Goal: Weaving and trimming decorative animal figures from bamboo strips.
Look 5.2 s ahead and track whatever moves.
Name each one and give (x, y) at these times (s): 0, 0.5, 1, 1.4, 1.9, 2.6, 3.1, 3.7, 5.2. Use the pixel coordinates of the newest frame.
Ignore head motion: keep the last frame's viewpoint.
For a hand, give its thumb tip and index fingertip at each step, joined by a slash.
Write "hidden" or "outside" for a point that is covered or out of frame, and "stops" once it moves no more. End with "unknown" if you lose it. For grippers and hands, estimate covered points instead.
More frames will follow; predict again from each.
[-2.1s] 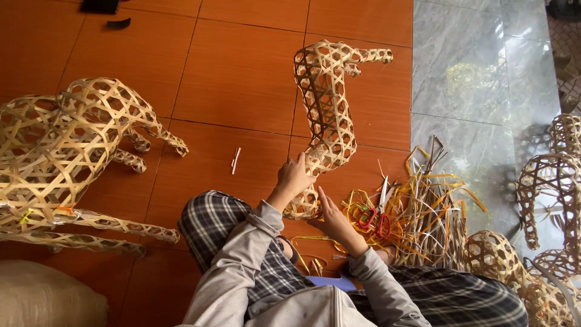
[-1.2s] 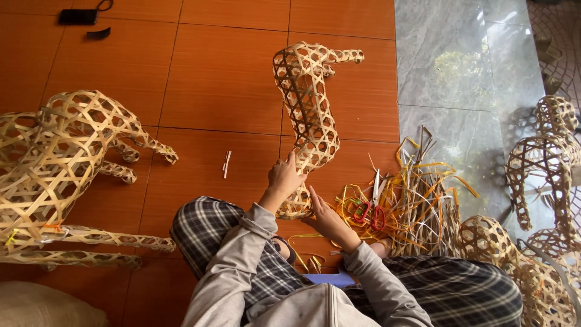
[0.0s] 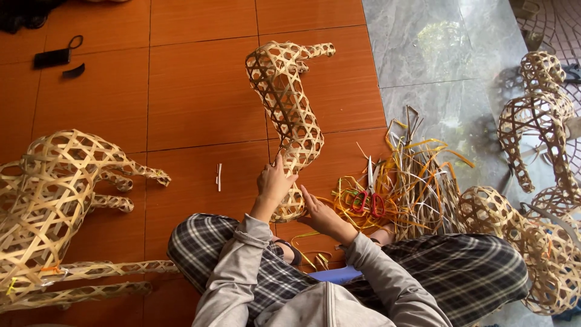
small woven bamboo horse figure: (296, 134) (290, 135) (298, 128) (304, 114) (283, 105) (287, 112) (294, 127) (291, 122) (241, 171)
left hand: (297, 176)/(277, 153) (297, 174)/(276, 153) (302, 159)/(289, 144) (285, 147)/(275, 125) (270, 135)/(269, 119) (269, 136)/(283, 132) (271, 139)/(289, 134) (268, 155)/(275, 143) (235, 221)/(222, 187)
right hand: (297, 221)/(303, 184) (299, 220)/(302, 184) (301, 217)/(308, 181) (324, 178)/(321, 159) (316, 155)/(311, 130) (305, 180)/(300, 147) (327, 182)/(292, 166) (308, 157)/(284, 140) (347, 153)/(364, 134)

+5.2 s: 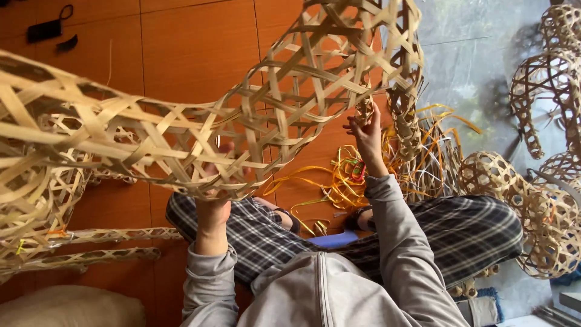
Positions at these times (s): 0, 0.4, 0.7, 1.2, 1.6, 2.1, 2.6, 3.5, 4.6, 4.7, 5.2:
small woven bamboo horse figure: (238, 136) (201, 155) (194, 182) (180, 162) (174, 164) (247, 142) (290, 112) (295, 92) (318, 92) (315, 95) (313, 90)
tangle of orange, yellow and white ribbons: (427, 136) (427, 136) (427, 136) (427, 136) (427, 136) (427, 136) (427, 136) (420, 134) (401, 131) (396, 135) (383, 139)
left hand: (229, 185)/(217, 150) (225, 196)/(217, 165) (223, 217)/(205, 175) (230, 194)/(202, 166) (219, 196)/(189, 170) (223, 203)/(198, 167) (275, 158)/(264, 136) (284, 136)/(272, 122) (290, 141)/(277, 125) (290, 141)/(278, 126) (288, 137)/(265, 112)
right hand: (351, 122)/(370, 101) (347, 123)/(364, 104) (362, 122)/(368, 113) (363, 129)/(370, 118) (370, 130)/(377, 107) (349, 129)/(361, 105) (366, 133)/(383, 114) (387, 148)/(386, 150) (380, 142)/(383, 126) (362, 143)/(365, 128) (415, 141)/(418, 137)

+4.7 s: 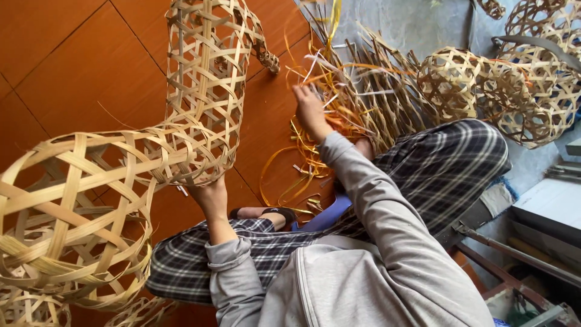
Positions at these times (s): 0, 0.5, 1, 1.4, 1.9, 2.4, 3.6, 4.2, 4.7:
small woven bamboo horse figure: (182, 145) (176, 144) (164, 148) (200, 134) (211, 129) stops
narrow woven bamboo leg piece: hidden hidden (367, 93) (394, 18) (237, 134) (190, 176) (185, 187) (203, 203) (224, 197)
tangle of orange, yellow and white ribbons: (329, 77) (318, 91) stops
left hand: (222, 163)/(201, 156) (216, 163)/(175, 158) (177, 173)/(175, 164) (202, 158)/(211, 147) (247, 156)/(241, 138) (178, 173)/(177, 163) (110, 219)/(107, 184) (159, 188)/(187, 186) (211, 167)/(231, 172)
right hand: (303, 103)/(296, 87) (352, 68)/(353, 62) (345, 105)/(357, 97) (376, 52)/(388, 40) (310, 130)/(300, 124) (315, 90)/(303, 93) (268, 200)/(260, 182) (226, 180)/(210, 179) (186, 150)/(176, 145)

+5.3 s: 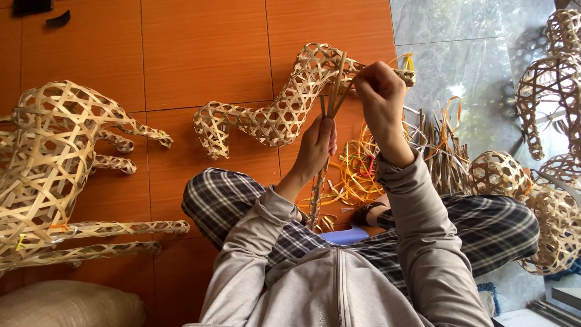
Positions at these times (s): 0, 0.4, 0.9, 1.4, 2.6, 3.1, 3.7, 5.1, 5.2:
small woven bamboo horse figure: (286, 111) (286, 111) (286, 111) (286, 111) (251, 77) (205, 40) (241, 46) (259, 51) (262, 50)
narrow woven bamboo leg piece: (325, 145) (318, 133) (334, 150) (453, 102) (389, 117) (296, 108) (292, 116) (311, 111) (315, 108)
left hand: (329, 120)/(336, 133) (311, 113)/(325, 122) (323, 122)/(342, 129) (257, 124)/(277, 113) (226, 84)/(239, 69) (221, 90)/(201, 70) (248, 106)/(234, 86) (264, 96)/(244, 75) (281, 112)/(249, 75)
right hand: (358, 78)/(358, 82) (408, 91)/(403, 86) (335, 131)/(323, 122) (451, 104)/(436, 96) (418, 74)/(412, 89) (301, 119)/(294, 120) (297, 121)/(289, 126) (312, 120)/(314, 118) (315, 118)/(315, 117)

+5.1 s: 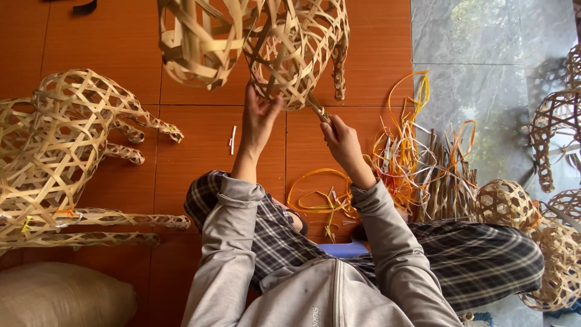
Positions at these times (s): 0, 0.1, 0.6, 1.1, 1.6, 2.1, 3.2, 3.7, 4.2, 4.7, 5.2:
small woven bamboo horse figure: (277, 50) (280, 49) (280, 49) (279, 52) (279, 48) (274, 51) (268, 58) (281, 61) (289, 65) (286, 59) (226, 98)
narrow woven bamboo leg piece: (322, 114) (326, 112) (324, 119) (327, 122) (326, 120) (323, 120) (319, 134) (317, 120) (321, 116) (326, 130) (323, 131)
left hand: (277, 95)/(260, 71) (292, 112)/(265, 72) (295, 108)/(262, 74) (293, 110)/(262, 76) (292, 108)/(256, 75) (295, 107)/(255, 75) (281, 106)/(255, 81) (285, 107)/(264, 89) (295, 115)/(286, 92) (306, 104)/(283, 80) (309, 93)/(293, 99)
right hand: (322, 124)/(324, 122) (325, 122)/(325, 121) (325, 130)/(325, 127) (329, 130)/(327, 122) (328, 129)/(326, 123) (326, 128)/(326, 117) (319, 121)/(306, 127) (316, 116)/(317, 111) (317, 108)/(324, 105) (323, 117)/(321, 106) (324, 109)/(317, 107)

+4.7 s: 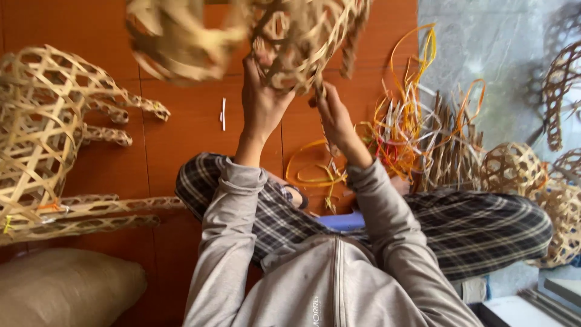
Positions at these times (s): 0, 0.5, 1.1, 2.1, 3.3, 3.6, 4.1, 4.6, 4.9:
small woven bamboo horse figure: (277, 38) (217, 85) (299, 20) (294, 29) (292, 24) stops
narrow woven bamboo leg piece: (325, 114) (322, 115) (327, 119) (324, 123) stops
left hand: (301, 88)/(275, 62) (304, 74)/(288, 82) (310, 86)/(283, 66) (308, 91)/(299, 88) (304, 94)/(287, 85) (305, 94)/(284, 79) (307, 94)/(282, 76) (306, 94)/(286, 83) (304, 95)/(292, 95)
right hand: (321, 99)/(318, 87) (322, 91)/(314, 88) (324, 100)/(319, 91) (322, 110)/(324, 89) stops

